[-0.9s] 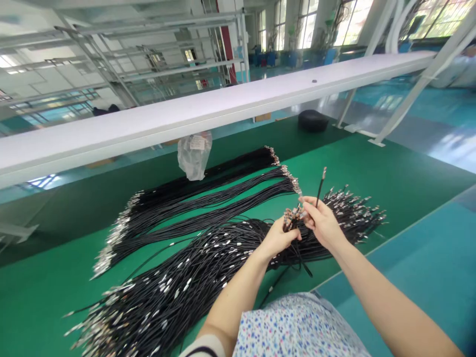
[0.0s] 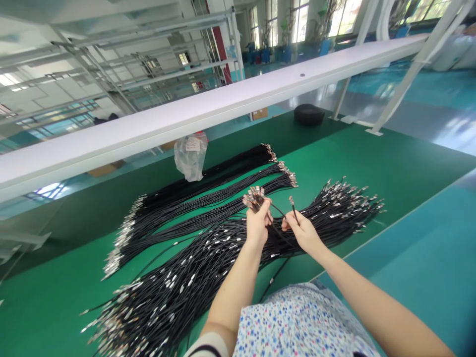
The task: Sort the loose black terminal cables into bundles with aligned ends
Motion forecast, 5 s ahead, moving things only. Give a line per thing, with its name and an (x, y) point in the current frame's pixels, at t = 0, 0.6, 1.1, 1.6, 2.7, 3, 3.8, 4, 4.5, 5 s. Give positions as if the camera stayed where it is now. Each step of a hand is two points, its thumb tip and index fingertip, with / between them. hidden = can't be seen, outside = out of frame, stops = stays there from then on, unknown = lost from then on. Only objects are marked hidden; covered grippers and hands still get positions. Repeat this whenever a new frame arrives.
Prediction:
bundle of black terminal cables: (268, 222) (264, 215) (276, 210) (278, 212) (279, 213) (280, 208) (267, 212) (262, 214) (216, 209) (276, 216)
left hand: (271, 200)/(273, 202) (263, 196)/(264, 201) (278, 190)/(276, 199) (284, 193)/(284, 196) (287, 197)/(289, 202) (285, 198)/(285, 195) (270, 194)/(266, 200) (260, 193)/(258, 201) (210, 188)/(212, 193) (289, 198)/(284, 196)
right hand: (286, 214)/(286, 223) (300, 216)/(298, 222) (316, 202)/(322, 207) (290, 210)/(299, 215) (285, 196)/(283, 199) (279, 196)/(276, 197) (307, 191)/(303, 190) (316, 210)/(309, 209) (311, 202)/(306, 202) (286, 199)/(294, 198)

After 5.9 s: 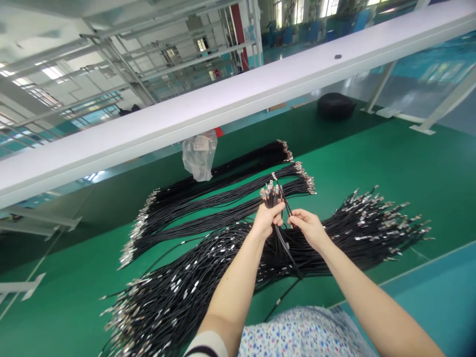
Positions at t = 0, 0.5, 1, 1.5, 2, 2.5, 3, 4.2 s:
bundle of black terminal cables: (275, 224) (258, 221) (269, 226) (269, 223) (280, 229) (251, 229) (247, 230) (259, 229)
left hand: (287, 202)/(284, 203) (265, 200)/(260, 200) (274, 204)/(268, 208) (273, 198)/(274, 200) (288, 209)/(287, 209) (243, 204)/(244, 212) (245, 207)/(243, 218) (267, 203)/(268, 199)
right hand: (290, 218)/(290, 217) (337, 226)/(339, 226) (347, 210)/(347, 212) (295, 234)/(289, 233) (289, 214)/(289, 224) (312, 221)/(309, 220) (325, 219)/(327, 223) (296, 239)/(297, 241)

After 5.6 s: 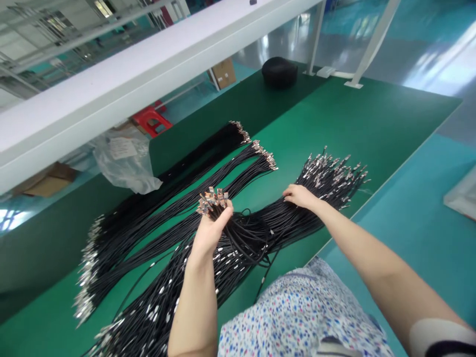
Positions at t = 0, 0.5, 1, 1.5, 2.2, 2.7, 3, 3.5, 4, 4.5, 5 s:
bundle of black terminal cables: hidden (193, 236) (235, 222) (266, 220) (258, 213) (260, 216) (263, 218) (242, 221) (74, 351) (221, 261) (238, 256)
right hand: (286, 198)/(282, 198) (296, 190)/(292, 190) (299, 208)/(298, 206) (302, 211)/(299, 213) (280, 197)/(279, 200) (268, 196)/(270, 197) (273, 195)/(273, 196) (275, 231)/(265, 218) (285, 237)/(272, 232) (280, 196)/(280, 196) (289, 179)/(287, 179)

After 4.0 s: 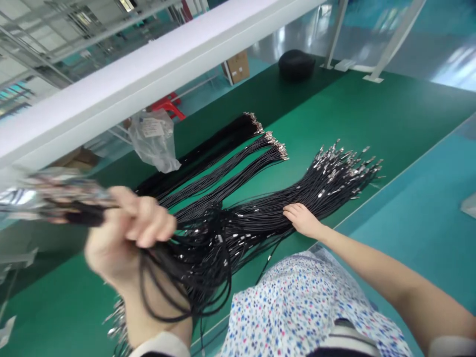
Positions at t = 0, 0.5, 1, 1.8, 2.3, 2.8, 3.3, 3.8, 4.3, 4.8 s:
bundle of black terminal cables: (152, 243) (246, 214) (258, 216) (256, 197) (263, 207) (262, 201) (262, 204) (276, 201) (270, 201) (268, 199)
left hand: (115, 216)/(130, 218) (245, 186)/(243, 196) (257, 191)/(256, 200) (260, 172)/(261, 175) (272, 181)/(270, 180) (270, 182)/(267, 187) (267, 179)/(264, 187) (284, 175)/(280, 177) (281, 180)/(279, 178) (278, 176)/(277, 181)
right hand: (294, 221)/(282, 216) (291, 183)/(291, 184) (301, 167)/(299, 167) (277, 192)/(273, 192) (278, 198)/(272, 193) (303, 195)/(301, 195) (314, 186)/(320, 186) (301, 183)/(303, 189) (283, 200)/(288, 204) (289, 187)/(288, 194)

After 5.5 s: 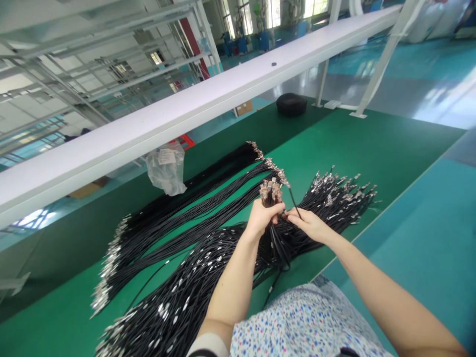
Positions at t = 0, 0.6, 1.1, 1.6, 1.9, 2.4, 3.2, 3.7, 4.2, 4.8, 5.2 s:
bundle of black terminal cables: (274, 224) (273, 220) (267, 215) (259, 218) (250, 220) (241, 232) (262, 220) (266, 226) (252, 229) (250, 221) (253, 211)
left hand: (287, 204)/(283, 206) (285, 203)/(283, 200) (275, 205)/(275, 201) (264, 200)/(260, 208) (249, 201)/(246, 209) (245, 212)/(241, 222) (265, 197)/(267, 205) (272, 209)/(268, 203) (254, 209)/(252, 213) (252, 200)/(251, 205) (255, 189)/(256, 189)
right hand: (287, 217)/(285, 221) (282, 219)/(276, 222) (299, 223)/(299, 224) (295, 213)/(295, 217) (301, 217)/(300, 225) (310, 198)/(307, 197) (282, 201)/(278, 209) (290, 207)/(289, 210) (300, 200)/(302, 204) (302, 181)/(298, 181) (274, 219)/(279, 228)

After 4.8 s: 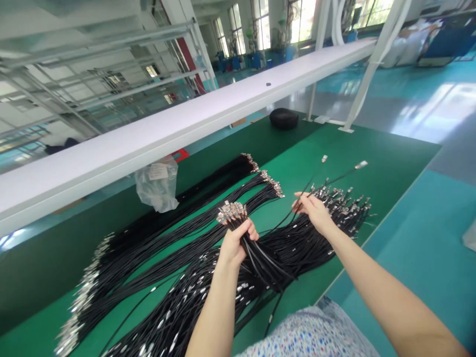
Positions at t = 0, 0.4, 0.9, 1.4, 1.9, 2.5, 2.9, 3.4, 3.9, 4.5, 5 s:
bundle of black terminal cables: (248, 244) (251, 232) (251, 236) (255, 239) (254, 239) (251, 238) (259, 241) (252, 235) (258, 239) (255, 232) (258, 231)
left hand: (250, 221)/(249, 225) (253, 208)/(254, 208) (256, 221)/(255, 219) (257, 218)/(257, 217) (256, 219)/(256, 218) (254, 213)/(253, 211) (267, 220)/(266, 216) (259, 212)/(261, 206) (264, 216)/(264, 216) (259, 214)/(257, 215) (265, 214)/(260, 209)
right hand: (300, 198)/(295, 197) (273, 240)/(279, 249) (272, 241)/(278, 252) (311, 207)/(317, 210) (315, 207)/(316, 205) (276, 247)/(289, 250) (277, 236)/(280, 240) (283, 235)/(285, 242) (297, 212)/(294, 215) (310, 202)/(309, 202) (277, 237)/(280, 243)

